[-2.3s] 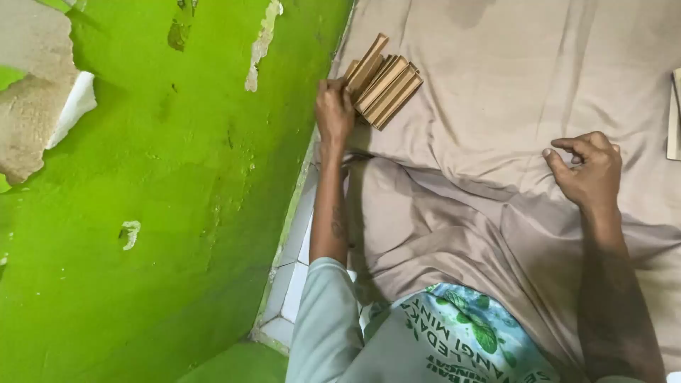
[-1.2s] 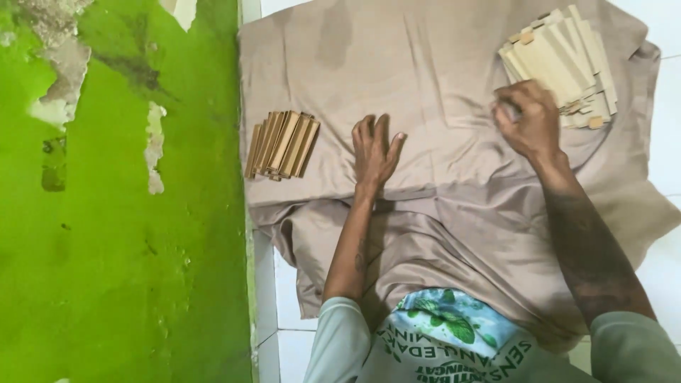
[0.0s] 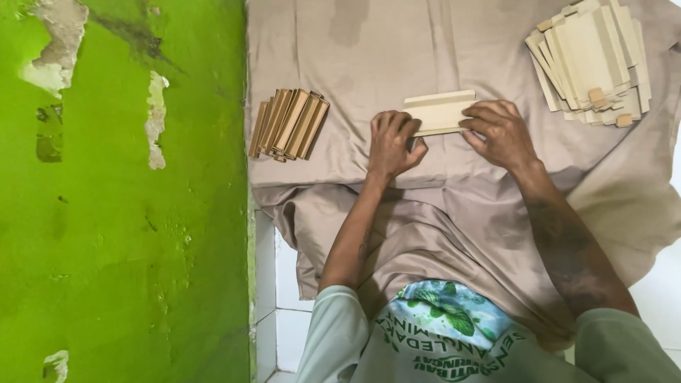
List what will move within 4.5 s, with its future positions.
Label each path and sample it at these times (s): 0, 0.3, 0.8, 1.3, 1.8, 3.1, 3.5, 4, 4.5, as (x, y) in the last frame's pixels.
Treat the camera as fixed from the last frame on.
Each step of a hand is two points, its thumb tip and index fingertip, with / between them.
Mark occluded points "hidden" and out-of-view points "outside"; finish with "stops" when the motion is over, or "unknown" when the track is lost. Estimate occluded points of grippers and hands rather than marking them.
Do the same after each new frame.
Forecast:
left hand: (422, 142)/(419, 125) (411, 127)/(406, 129) (423, 124)/(403, 125) (408, 124)/(401, 108) (418, 131)/(422, 125) (411, 127)/(411, 118) (415, 129)/(413, 128) (424, 127)/(404, 129) (409, 128)/(402, 118)
right hand: (462, 129)/(463, 125) (468, 121)/(473, 123) (445, 124)/(476, 99) (479, 124)/(483, 96) (462, 127)/(459, 121) (468, 120)/(478, 117) (467, 126)/(467, 121) (447, 127)/(473, 113) (467, 123)/(479, 106)

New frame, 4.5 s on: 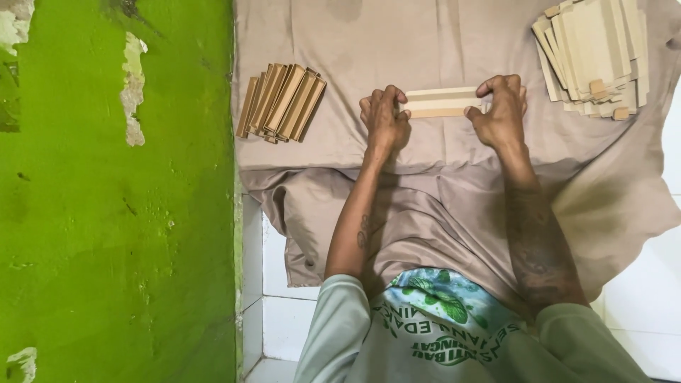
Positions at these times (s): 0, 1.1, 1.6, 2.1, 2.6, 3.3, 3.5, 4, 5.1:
cardboard box blank: (442, 102) (442, 74) (447, 94) (451, 95) (450, 103) stops
left hand: (409, 116)/(402, 105) (440, 129)/(425, 101) (420, 122)/(423, 100) (417, 119)/(422, 108) (427, 115)/(421, 111) (429, 114)/(410, 101) (414, 115)/(407, 104) (417, 115)/(410, 100) (425, 122)/(412, 123)
right hand: (468, 113)/(481, 95) (464, 121)/(470, 93) (472, 113)/(479, 96) (469, 112)/(477, 105) (470, 113)/(471, 109) (450, 112)/(487, 93) (482, 109)/(501, 90) (470, 114)/(473, 99) (485, 118)/(482, 106)

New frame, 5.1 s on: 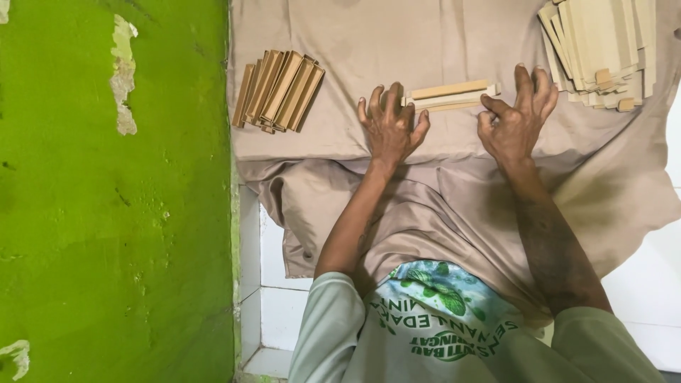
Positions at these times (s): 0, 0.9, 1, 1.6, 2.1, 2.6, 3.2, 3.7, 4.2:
cardboard box blank: (450, 96) (446, 105) (445, 105) (445, 101) (446, 102) (432, 112) (440, 120) (458, 101) (458, 100)
left hand: (425, 112)/(411, 113) (412, 123)/(421, 115) (424, 124)/(422, 113) (431, 105)/(402, 97) (411, 103)/(404, 92) (442, 115)/(411, 98) (433, 122)/(436, 98) (432, 120)/(435, 107) (433, 115)/(429, 109)
right hand: (486, 109)/(483, 97) (484, 115)/(470, 107) (473, 123)/(470, 108) (456, 102)/(494, 91) (480, 100)/(506, 83) (453, 140)/(457, 118) (453, 122)/(455, 103) (474, 106)/(483, 105) (464, 112)/(467, 101)

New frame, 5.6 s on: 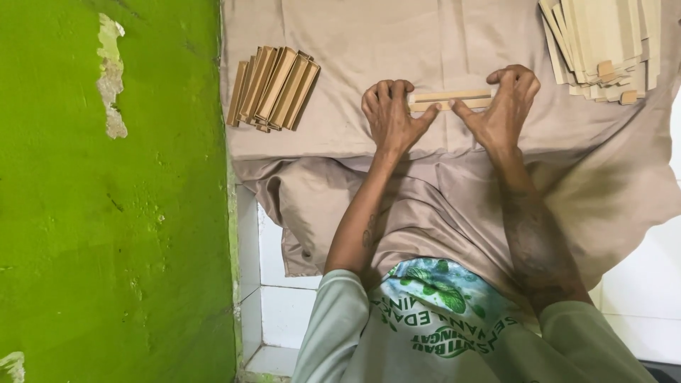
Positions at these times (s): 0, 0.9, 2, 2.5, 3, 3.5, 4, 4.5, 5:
cardboard box blank: (451, 100) (447, 103) (447, 107) (450, 97) (447, 102) (446, 105) (446, 104) (444, 104) (438, 106)
left hand: (437, 105)/(410, 91) (427, 118)/(423, 104) (425, 112)/(426, 110) (419, 113)/(433, 104) (432, 115)/(434, 106) (432, 113)/(433, 111) (430, 113)/(437, 106) (431, 113)/(438, 108) (431, 111)/(434, 102)
right hand: (453, 100)/(492, 83) (465, 112)/(470, 105) (468, 108)/(470, 104) (479, 103)/(483, 94) (470, 113)/(477, 106) (470, 110)/(474, 100) (475, 108)/(471, 105) (473, 103)/(473, 93) (463, 102)/(462, 88)

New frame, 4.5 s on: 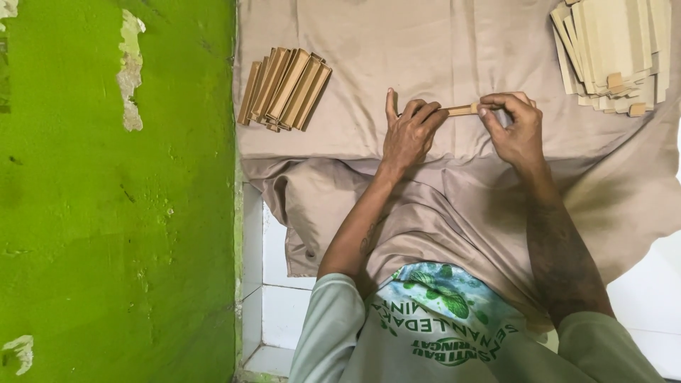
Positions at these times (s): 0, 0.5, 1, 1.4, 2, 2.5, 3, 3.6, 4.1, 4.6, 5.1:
cardboard box blank: (453, 111) (448, 112) (440, 98) (450, 107) (450, 110) stops
left hand: (440, 119)/(447, 114) (440, 117)/(443, 108) (449, 132)/(431, 97) (427, 116)/(432, 110) (437, 120)/(439, 106) (442, 121)/(442, 118) (443, 123)/(442, 121) (442, 121)/(445, 114) stops
right hand: (482, 110)/(482, 101) (472, 109)/(471, 96) (445, 140)/(442, 122) (466, 122)/(467, 109) (472, 117)/(472, 103) (476, 115)/(480, 111) (474, 117)/(480, 114) (482, 115)/(483, 99) (478, 108)/(476, 91) (469, 111)/(469, 92) (451, 119)/(452, 105)

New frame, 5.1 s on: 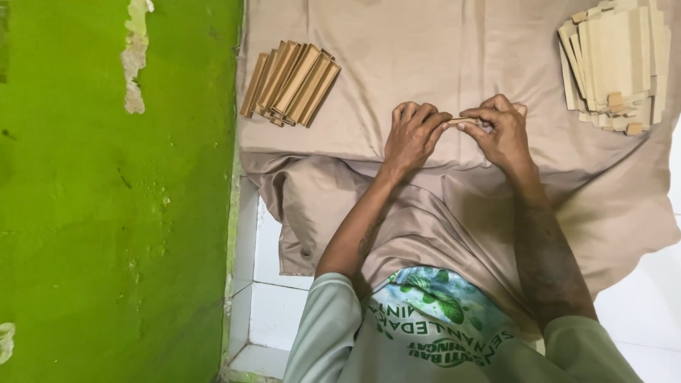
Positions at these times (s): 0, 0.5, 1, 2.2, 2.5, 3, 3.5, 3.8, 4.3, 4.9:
cardboard box blank: (455, 121) (450, 123) (443, 120) (303, 91) (303, 91) (303, 91) (303, 91) (303, 91) hidden hidden
cardboard box blank: (617, 54) (617, 54) (617, 54) (617, 54) (617, 54) (613, 56) (616, 52) (620, 51) (474, 98) (473, 96)
left hand: (448, 124)/(449, 120) (438, 130)/(436, 119) (418, 125)/(417, 117) (432, 101)/(424, 84) (433, 99)/(428, 93) (433, 99)/(429, 92) (433, 99)/(431, 92) (433, 99)/(430, 92) (447, 121)/(444, 108) (438, 119)/(432, 112)
right hand: (457, 126)/(460, 112) (457, 130)/(459, 116) (461, 127)/(466, 110) (457, 129)/(461, 115) (475, 119)/(475, 107) (567, 90)/(604, 75) (599, 89)/(598, 84) (607, 83)/(600, 89) (481, 120)/(483, 114) (500, 116)/(504, 105)

